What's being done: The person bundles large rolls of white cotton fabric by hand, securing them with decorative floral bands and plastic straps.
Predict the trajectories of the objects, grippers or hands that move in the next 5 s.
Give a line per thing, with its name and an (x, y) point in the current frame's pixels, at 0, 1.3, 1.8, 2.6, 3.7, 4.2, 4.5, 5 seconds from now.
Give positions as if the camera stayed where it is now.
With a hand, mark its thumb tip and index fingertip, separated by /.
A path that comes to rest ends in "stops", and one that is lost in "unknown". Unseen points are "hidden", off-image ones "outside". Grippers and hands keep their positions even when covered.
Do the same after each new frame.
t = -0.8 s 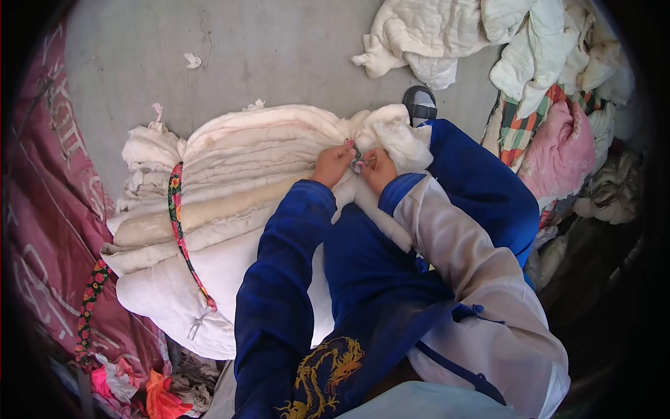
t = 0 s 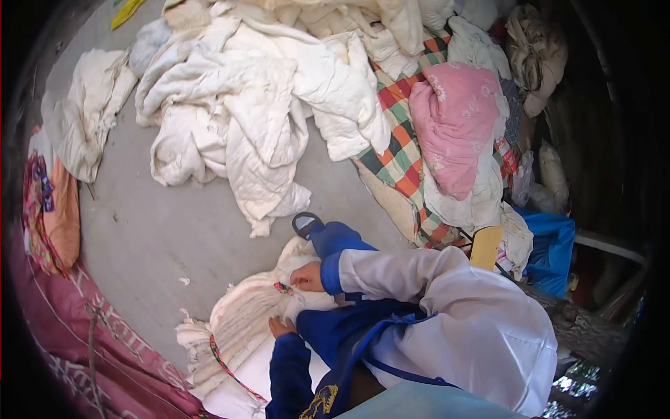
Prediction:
large cream cotton roll tied with floral bands: hidden (512, 61) (512, 61) (512, 61) (568, 66) (554, 59) (550, 59) (545, 61)
left hand: (287, 319)/(276, 316) (458, 282)/(451, 285) (523, 154)/(517, 158) (548, 97)/(542, 98) (570, 87)/(571, 85) (558, 56)/(555, 51) (554, 60)/(551, 59) (544, 42)/(543, 41)
right hand: (299, 287)/(293, 283) (505, 257)/(503, 256) (523, 199)/(520, 197) (550, 190)/(548, 192) (567, 127)/(565, 129) (563, 128)/(562, 131) (563, 102)/(562, 102) (553, 88)/(550, 88)

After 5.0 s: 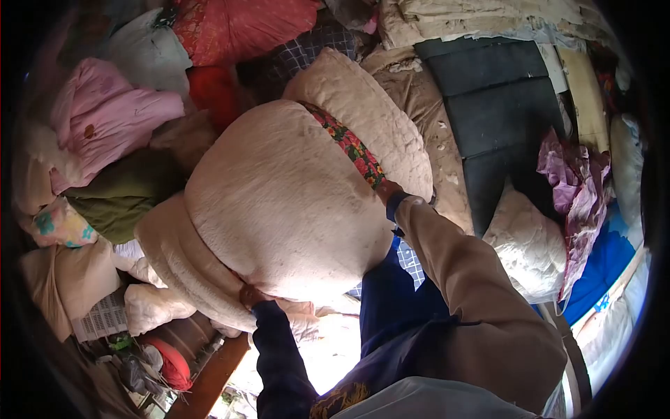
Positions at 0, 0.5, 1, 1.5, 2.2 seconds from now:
large cream cotton roll tied with floral bands: (288, 197) (301, 196) (300, 195) (329, 249) (568, 234)
left hand: (252, 285)/(250, 284) (252, 279)/(249, 281) (255, 276)/(254, 276) (279, 348)/(280, 356) (388, 376)/(362, 381)
right hand: (377, 189)/(378, 188) (369, 182)/(372, 172) (362, 173)/(367, 167) (426, 217)/(430, 214) (579, 297)/(570, 290)

